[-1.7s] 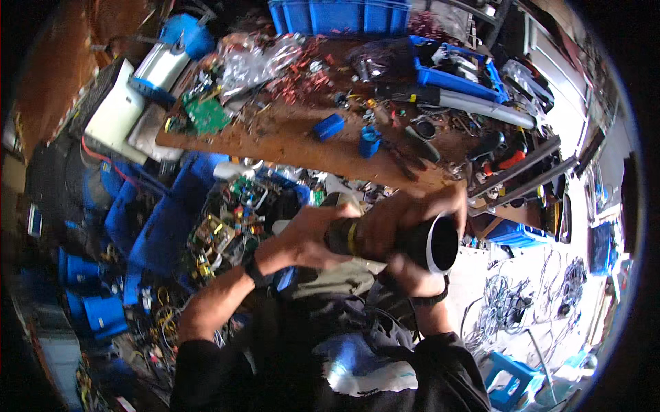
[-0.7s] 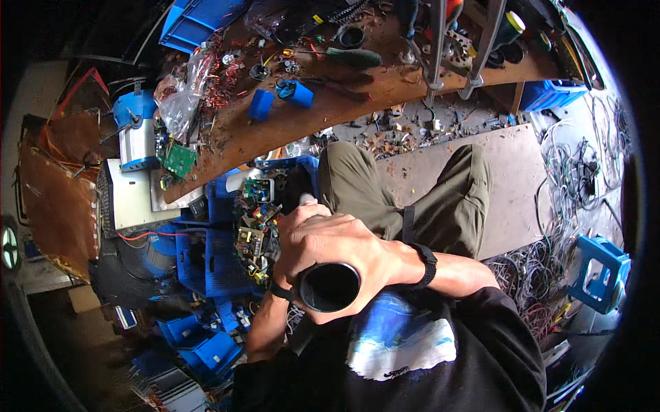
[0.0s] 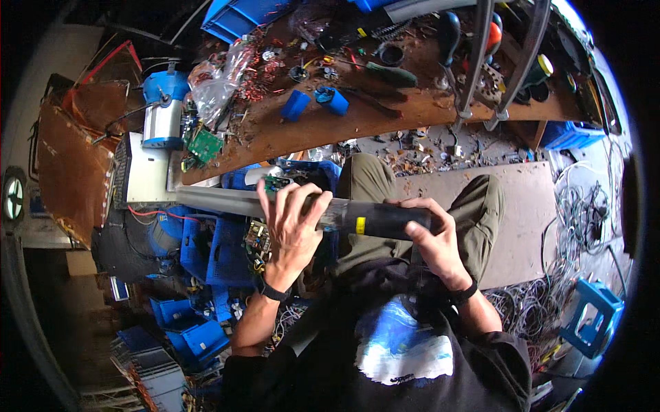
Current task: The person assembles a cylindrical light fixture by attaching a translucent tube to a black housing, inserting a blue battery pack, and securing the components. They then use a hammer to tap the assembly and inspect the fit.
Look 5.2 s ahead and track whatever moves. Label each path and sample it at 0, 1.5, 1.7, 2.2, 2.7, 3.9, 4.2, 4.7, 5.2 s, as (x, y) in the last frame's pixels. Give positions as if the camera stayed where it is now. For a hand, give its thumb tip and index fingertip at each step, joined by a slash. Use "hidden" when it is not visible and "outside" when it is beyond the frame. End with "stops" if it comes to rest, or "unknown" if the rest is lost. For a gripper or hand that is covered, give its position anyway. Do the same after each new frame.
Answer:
translucent plastic tube: (253, 204) (212, 205) (226, 196) (283, 165) (316, 137) (400, 177) (331, 222) (387, 228) (314, 203)
black lamp housing with LED strip: (379, 220) (375, 208) (388, 214) (415, 218) (429, 218) (472, 209) (458, 207) (430, 204) (437, 226)
left hand: (315, 219)/(323, 196) (246, 198)/(259, 184) (278, 194)/(283, 184) (346, 189)/(340, 181) (379, 190)/(369, 175) (317, 200)/(253, 200) (365, 230)/(306, 230) (354, 270)/(269, 219) (228, 187)/(235, 165)
right hand: (407, 226)/(403, 205) (416, 196)/(390, 202) (422, 198)/(402, 204) (438, 202)/(419, 209) (453, 198)/(429, 210) (495, 185)/(484, 180) (458, 201)/(467, 171) (428, 212)/(433, 189) (454, 246)/(456, 222)

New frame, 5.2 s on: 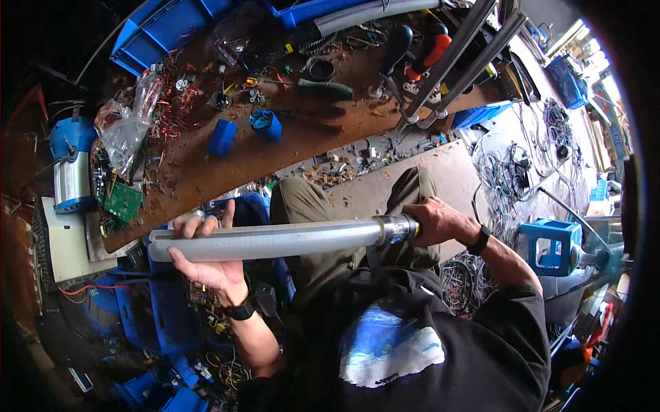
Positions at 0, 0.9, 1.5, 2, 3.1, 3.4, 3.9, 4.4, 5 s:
translucent plastic tube: (270, 242) (275, 253) (315, 269) (303, 258) (340, 234) (388, 206) (400, 215) (390, 234) (401, 229)
black lamp housing with LED strip: (404, 228) (401, 242) (394, 240) (363, 205) (441, 188) (479, 179) (485, 204) (474, 226) (478, 235)
claw hammer: hidden hidden hidden hidden (571, 164) (516, 221) (532, 221) (519, 208) (530, 211)
left hand: (172, 249)/(172, 219) (148, 241)/(156, 242) (317, 286)/(305, 259) (296, 281)/(287, 270) (346, 246)/(343, 222) (395, 215)/(395, 195) (403, 229)/(404, 210) (381, 243)/(382, 230) (383, 241)/(391, 223)
right hand: (411, 240)/(405, 218) (408, 256)/(403, 230) (429, 231)/(420, 213) (504, 127)/(514, 113) (557, 166)/(551, 176) (506, 238)/(509, 253) (522, 224)/(512, 228) (499, 217)/(498, 214) (513, 240)/(506, 219)

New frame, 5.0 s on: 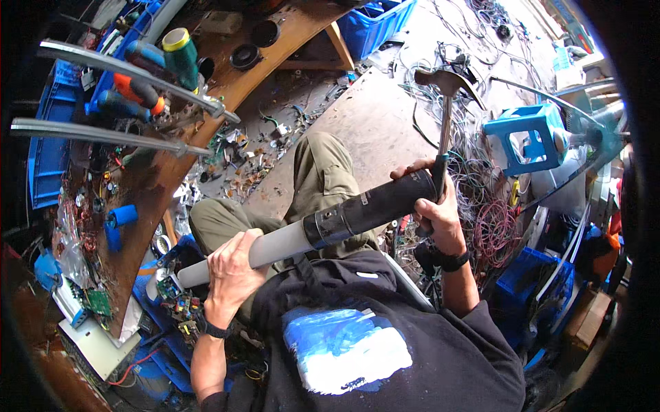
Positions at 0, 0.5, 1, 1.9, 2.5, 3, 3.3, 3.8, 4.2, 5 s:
translucent plastic tube: (247, 255) (243, 272) (241, 271) (306, 157) (307, 177) (298, 189) (291, 204) (295, 224) (313, 234) (305, 218)
black lamp housing with LED strip: (369, 209) (368, 218) (365, 220) (416, 109) (404, 131) (400, 130) (409, 143) (413, 165) (424, 172) (414, 173)
claw hammer: (442, 144) (450, 160) (424, 159) (539, 143) (468, 161) (474, 158) (471, 125) (458, 125) (448, 127) (445, 140)
left hand: (264, 256)/(259, 238) (280, 261)/(281, 241) (271, 257)/(276, 239) (318, 166)/(314, 150) (325, 175)/(321, 163) (313, 196)/(306, 179) (312, 215)/(303, 194) (310, 231)/(308, 210) (328, 241)/(326, 223) (318, 227)/(320, 208)
right hand: (419, 203)/(411, 166) (423, 221)/(411, 167) (416, 208)/(400, 187) (507, 161)/(508, 175) (462, 172)/(462, 183) (460, 166)/(459, 184) (463, 130)/(450, 139) (453, 127)/(443, 135) (447, 122)/(430, 129) (446, 128)/(426, 133)

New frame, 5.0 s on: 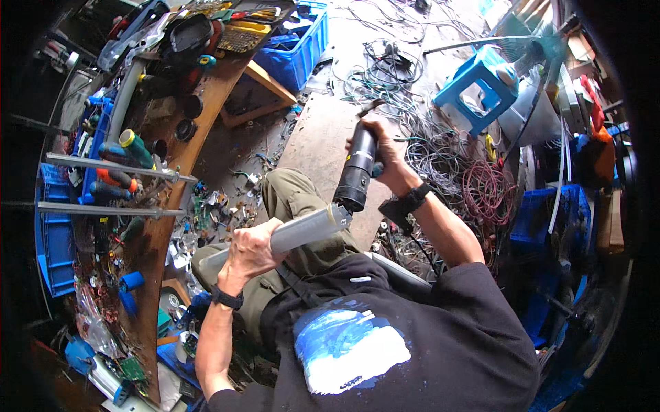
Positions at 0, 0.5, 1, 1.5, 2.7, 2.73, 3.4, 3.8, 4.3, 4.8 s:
translucent plastic tube: (273, 241) (291, 262) (243, 241) (250, 243) (218, 282) (216, 285) (209, 312) (192, 270) (276, 159) (248, 179)
black lamp housing with LED strip: (357, 170) (381, 153) (349, 160) (355, 177) (431, 123) (434, 119) (456, 120) (449, 140) (431, 110) (369, 93)
claw hammer: (372, 129) (393, 63) (394, 85) (396, 131) (467, 104) (469, 101) (487, 127) (493, 142) (482, 114) (435, 86)
left hand: (288, 246)/(282, 229) (306, 276)/(306, 255) (252, 236)/(254, 224) (264, 240)/(259, 226) (227, 277)/(218, 270) (225, 280)/(216, 273) (216, 293)/(196, 288) (228, 251)/(215, 244) (297, 183)/(271, 150) (275, 203)/(259, 193)
right hand: (366, 118)/(355, 131) (402, 79)/(375, 77) (370, 135)/(386, 109) (383, 155)/(389, 147) (463, 102)/(457, 106) (466, 101)/(459, 104) (487, 113)/(483, 110) (492, 142)/(483, 139) (492, 111)/(477, 115) (420, 104)/(416, 68)

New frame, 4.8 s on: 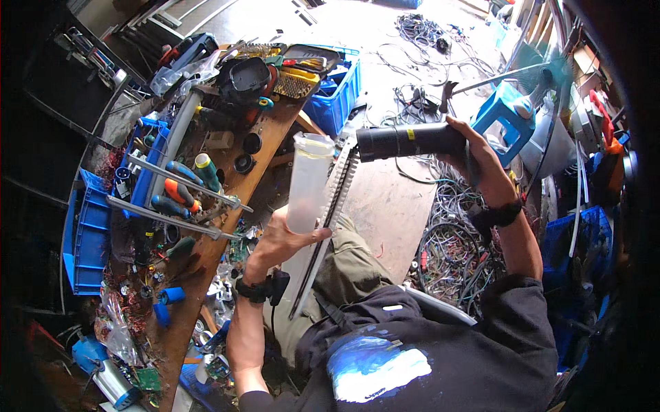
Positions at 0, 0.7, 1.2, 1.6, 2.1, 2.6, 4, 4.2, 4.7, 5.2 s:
translucent plastic tube: (304, 211) (307, 236) (315, 245) (320, 251) (321, 254) (319, 257) (308, 304) (308, 303) (303, 295) (302, 296)
black lamp housing with LED strip: (407, 140) (397, 160) (399, 168) (407, 174) (405, 180) (406, 182) (377, 238) (375, 239) (373, 242) (384, 228)
claw hammer: (460, 132) (442, 143) (437, 145) (438, 148) (435, 154) (434, 161) (395, 218) (394, 220) (395, 225) (417, 194)
left hand: (328, 233)/(312, 224) (328, 264)/(320, 248) (336, 273)/(326, 261) (338, 273)/(333, 256) (333, 276)/(327, 258) (334, 278)/(327, 259) (313, 308)/(303, 282) (312, 306)/(302, 280) (308, 299)/(301, 276) (307, 313)/(295, 286)
right hand: (448, 148)/(444, 117) (434, 153)/(430, 130) (436, 143)/(432, 147) (443, 147)/(434, 152) (436, 161)/(431, 158) (436, 157)/(429, 163) (392, 205)/(386, 218) (390, 208)/(384, 221) (391, 211)/(385, 226) (416, 195)/(402, 198)

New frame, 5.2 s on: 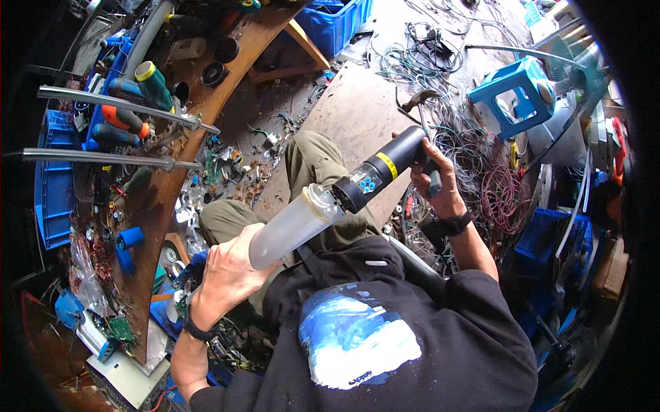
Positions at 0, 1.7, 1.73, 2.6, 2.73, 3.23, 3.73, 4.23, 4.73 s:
translucent plastic tube: (272, 243) (272, 238) (269, 240) (241, 245) (236, 249) (229, 296) (230, 308) (232, 305) (231, 287)
black lamp housing with LED strip: (379, 170) (382, 184) (380, 182) (301, 224) (297, 211) (296, 227) (256, 242) (251, 253) (255, 255)
claw hammer: (427, 139) (421, 152) (422, 149) (364, 169) (370, 160) (357, 154) (348, 126) (245, 12) (191, 1)
left hand: (278, 264)/(264, 230) (277, 243)/(269, 221) (274, 247)/(265, 225) (252, 257)/(230, 239) (250, 258)/(229, 243) (238, 297)/(219, 281) (232, 311)/(222, 304) (239, 308)/(224, 300) (235, 319)/(221, 308)
right hand: (425, 140)/(407, 138) (424, 147)/(402, 147) (428, 145)/(403, 143) (327, 265)/(342, 203) (331, 257)/(349, 198) (346, 200)/(359, 181) (341, 154)/(348, 151) (266, 38)/(262, 18) (193, 17)/outside

